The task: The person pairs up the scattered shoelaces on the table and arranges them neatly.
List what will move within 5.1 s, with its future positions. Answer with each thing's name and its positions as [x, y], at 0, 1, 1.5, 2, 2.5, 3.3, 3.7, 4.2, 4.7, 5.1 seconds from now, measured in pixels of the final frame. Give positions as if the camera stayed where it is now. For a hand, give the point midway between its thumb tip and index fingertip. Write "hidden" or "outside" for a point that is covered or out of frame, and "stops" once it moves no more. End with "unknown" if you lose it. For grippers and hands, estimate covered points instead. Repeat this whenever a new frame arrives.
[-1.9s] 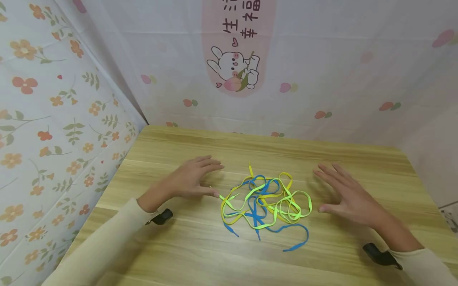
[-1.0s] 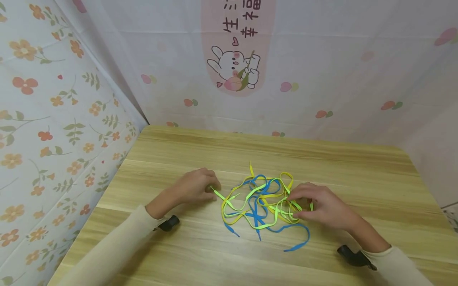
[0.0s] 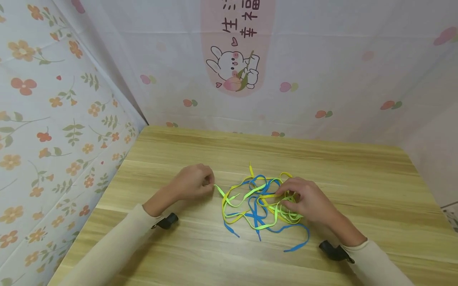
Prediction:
neon green shoelace: [252, 191] [253, 189] [253, 189] [254, 187] [256, 186] [260, 186] stops
neon green shoelace: [276, 212] [301, 198] [313, 196] [328, 193] [339, 192] [342, 191] [356, 191] stops
left hand: [212, 186] [204, 179] [200, 179] [196, 179] [190, 176] [190, 175] [192, 176] [194, 177] stops
right hand: [282, 201] [314, 198] [333, 196] [350, 193] [366, 192] [357, 192] [326, 196] [301, 200] [297, 197] [296, 199]

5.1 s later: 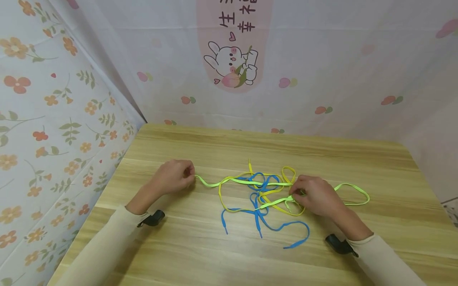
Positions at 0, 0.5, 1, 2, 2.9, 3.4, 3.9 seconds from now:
neon green shoelace: [262, 184] [262, 184] [262, 185] [261, 185] [281, 177] [290, 172] [303, 165]
left hand: [193, 177] [194, 177] [195, 176] [192, 173] [192, 177] [192, 182] [237, 174]
right hand: [295, 196] [299, 194] [304, 188] [336, 171] [384, 145] [382, 127] [372, 116]

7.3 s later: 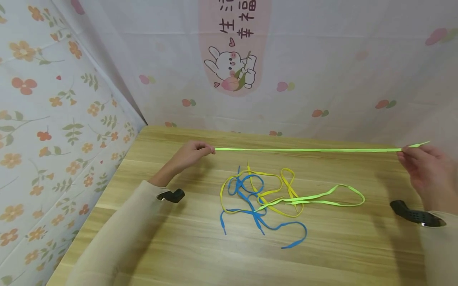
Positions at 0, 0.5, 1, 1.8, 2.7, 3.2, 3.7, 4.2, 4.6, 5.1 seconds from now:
neon green shoelace: [313, 150] [300, 148] [292, 140] [277, 147] stops
left hand: [215, 151] [210, 142] [205, 135] [201, 135] [196, 141] [195, 144] [224, 162] [256, 196] [262, 207] [262, 211]

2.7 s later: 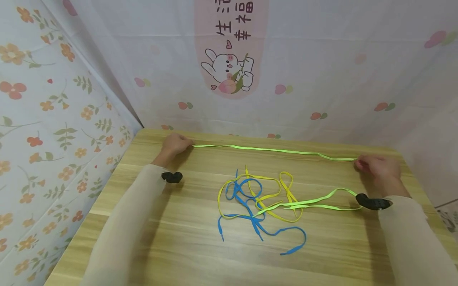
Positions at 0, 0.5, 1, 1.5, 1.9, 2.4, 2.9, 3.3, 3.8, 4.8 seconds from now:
neon green shoelace: [343, 189] [343, 189] [343, 189] [343, 189] [343, 189] [350, 191] [350, 191] [296, 201] [306, 194] [306, 188]
left hand: [193, 144] [192, 147] [221, 165] [254, 201] [260, 212] [260, 216] [258, 214] [253, 204] [235, 187] [206, 174]
right hand: [363, 158] [368, 161] [344, 171] [308, 193] [295, 208] [292, 209] [295, 207] [308, 196] [349, 177] [412, 164]

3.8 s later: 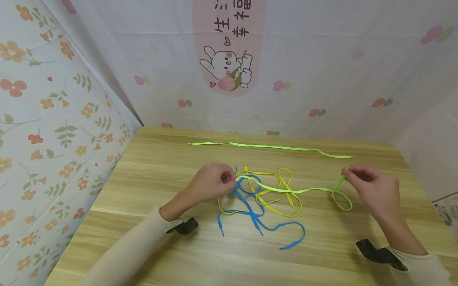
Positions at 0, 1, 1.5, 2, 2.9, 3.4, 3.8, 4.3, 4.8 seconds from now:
neon green shoelace: [305, 190] [305, 184] [304, 173] [297, 159] [286, 148] [282, 149] [277, 151] [274, 153] [273, 154]
left hand: [235, 184] [206, 171] [199, 164] [189, 155] [186, 142] [189, 141] [190, 143] [190, 147] [190, 150]
right hand: [347, 172] [409, 159] [416, 158] [415, 160] unknown

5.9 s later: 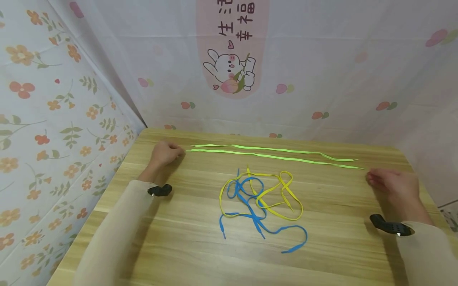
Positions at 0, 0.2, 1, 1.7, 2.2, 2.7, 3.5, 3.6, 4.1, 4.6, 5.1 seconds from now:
yellow shoelace: [244, 174] [244, 174] [244, 174] [244, 174] [244, 174] [244, 174] [245, 173] [245, 173] [252, 172] [262, 179] [272, 175]
left hand: [184, 151] [189, 153] [230, 192] [244, 216] [244, 217] [243, 216] [234, 200] [232, 197] [217, 176] [197, 155] [185, 144]
right hand: [373, 171] [368, 172] [319, 183] [289, 204] [285, 206] [287, 207] [303, 198] [306, 197] [320, 189] [348, 173] [374, 163]

